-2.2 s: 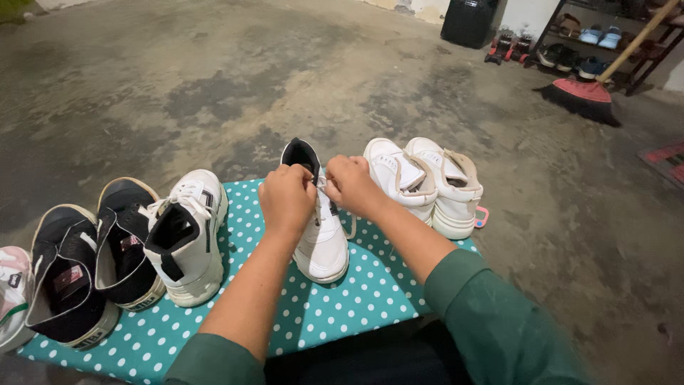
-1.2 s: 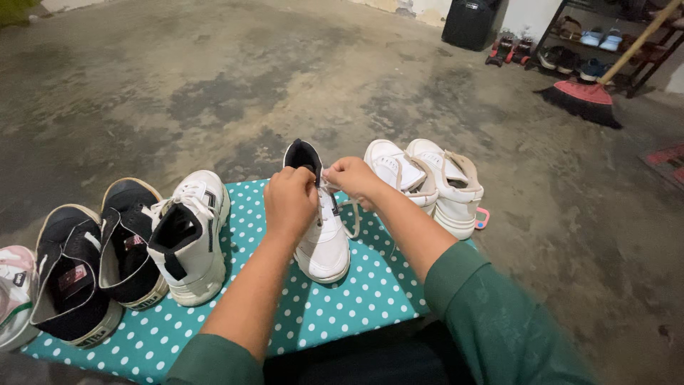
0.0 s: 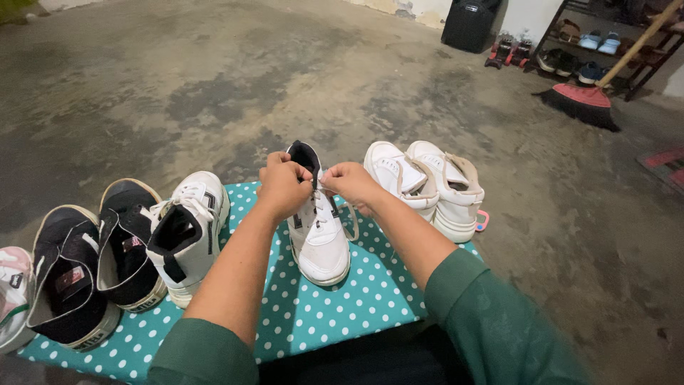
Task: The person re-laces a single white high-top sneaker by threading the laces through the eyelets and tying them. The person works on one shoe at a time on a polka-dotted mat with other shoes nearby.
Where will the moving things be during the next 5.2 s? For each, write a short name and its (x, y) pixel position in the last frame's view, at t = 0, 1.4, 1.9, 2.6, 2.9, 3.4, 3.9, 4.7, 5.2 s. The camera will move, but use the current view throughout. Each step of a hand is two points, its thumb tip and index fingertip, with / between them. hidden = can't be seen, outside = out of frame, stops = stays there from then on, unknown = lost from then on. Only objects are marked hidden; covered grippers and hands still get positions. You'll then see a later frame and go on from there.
white shoelace: (323, 194) (322, 194) (322, 190) (324, 183) (321, 178) (321, 187) (311, 179) (325, 195) (321, 198)
left hand: (309, 185)/(309, 181) (311, 175)/(309, 175) (309, 180)/(303, 173) (322, 185)/(319, 168) (310, 180)/(306, 175) (315, 177)/(313, 159) (253, 179)/(256, 180) (291, 179)/(297, 162) (301, 180)/(301, 170)
right hand: (321, 180)/(322, 184) (323, 176)/(322, 174) (330, 177)/(325, 172) (321, 170)/(326, 181) (331, 144)/(330, 152) (312, 164)/(313, 177) (347, 151)/(352, 158) (338, 159)/(334, 153) (317, 168)/(317, 167)

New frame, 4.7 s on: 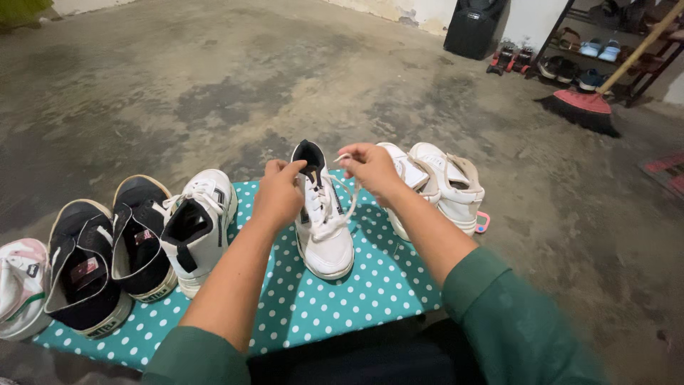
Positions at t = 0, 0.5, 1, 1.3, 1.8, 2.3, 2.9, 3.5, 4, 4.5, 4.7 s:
white shoelace: (330, 197) (326, 199) (323, 203) (322, 202) (322, 204) (322, 204) (317, 198) (303, 190) (311, 197) (310, 194) (316, 196)
left hand: (297, 180)/(303, 164) (306, 181)/(306, 172) (300, 181)/(303, 175) (301, 180)/(303, 174) (304, 194)/(297, 183) (304, 190)/(302, 188) (274, 187)/(268, 191) (255, 193)/(247, 185) (295, 188)/(288, 188) (289, 194)/(285, 182) (306, 186)/(296, 186)
right hand: (343, 162)/(339, 155) (322, 170)/(322, 169) (316, 176)/(316, 177) (312, 177)/(311, 180) (314, 180)/(314, 183) (311, 183)/(308, 186) (321, 171)/(315, 177) (309, 203)/(316, 176) (311, 206)/(315, 179) (311, 212)/(314, 177) (312, 222)/(315, 175)

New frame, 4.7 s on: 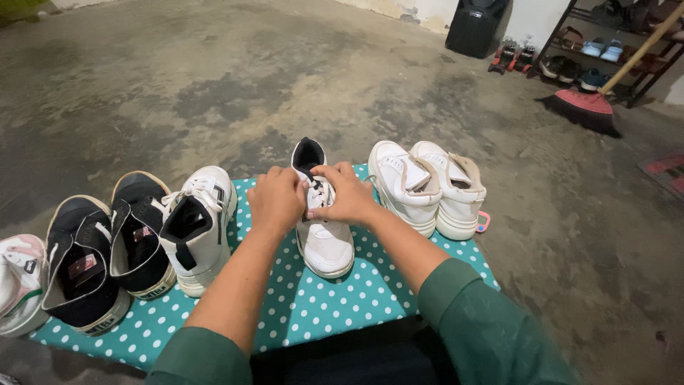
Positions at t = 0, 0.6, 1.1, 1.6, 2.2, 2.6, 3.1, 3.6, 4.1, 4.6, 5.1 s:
left hand: (305, 184)/(295, 184) (277, 196)/(267, 184) (289, 186)/(281, 189) (292, 187)/(283, 171) (304, 183)/(293, 186) (297, 180)/(291, 189) (277, 178)/(274, 185) (296, 178)/(291, 180) (289, 175)/(285, 181) (298, 183)/(292, 186) (291, 189)/(279, 173)
right hand: (311, 220)/(314, 173) (310, 222)/(315, 175) (311, 224)/(314, 176) (325, 203)/(321, 165) (320, 188)/(323, 180) (315, 200)/(323, 182) (315, 200)/(323, 178) (330, 183)/(318, 170) (322, 182)/(317, 175) (329, 180)/(323, 170) (339, 182)/(330, 168)

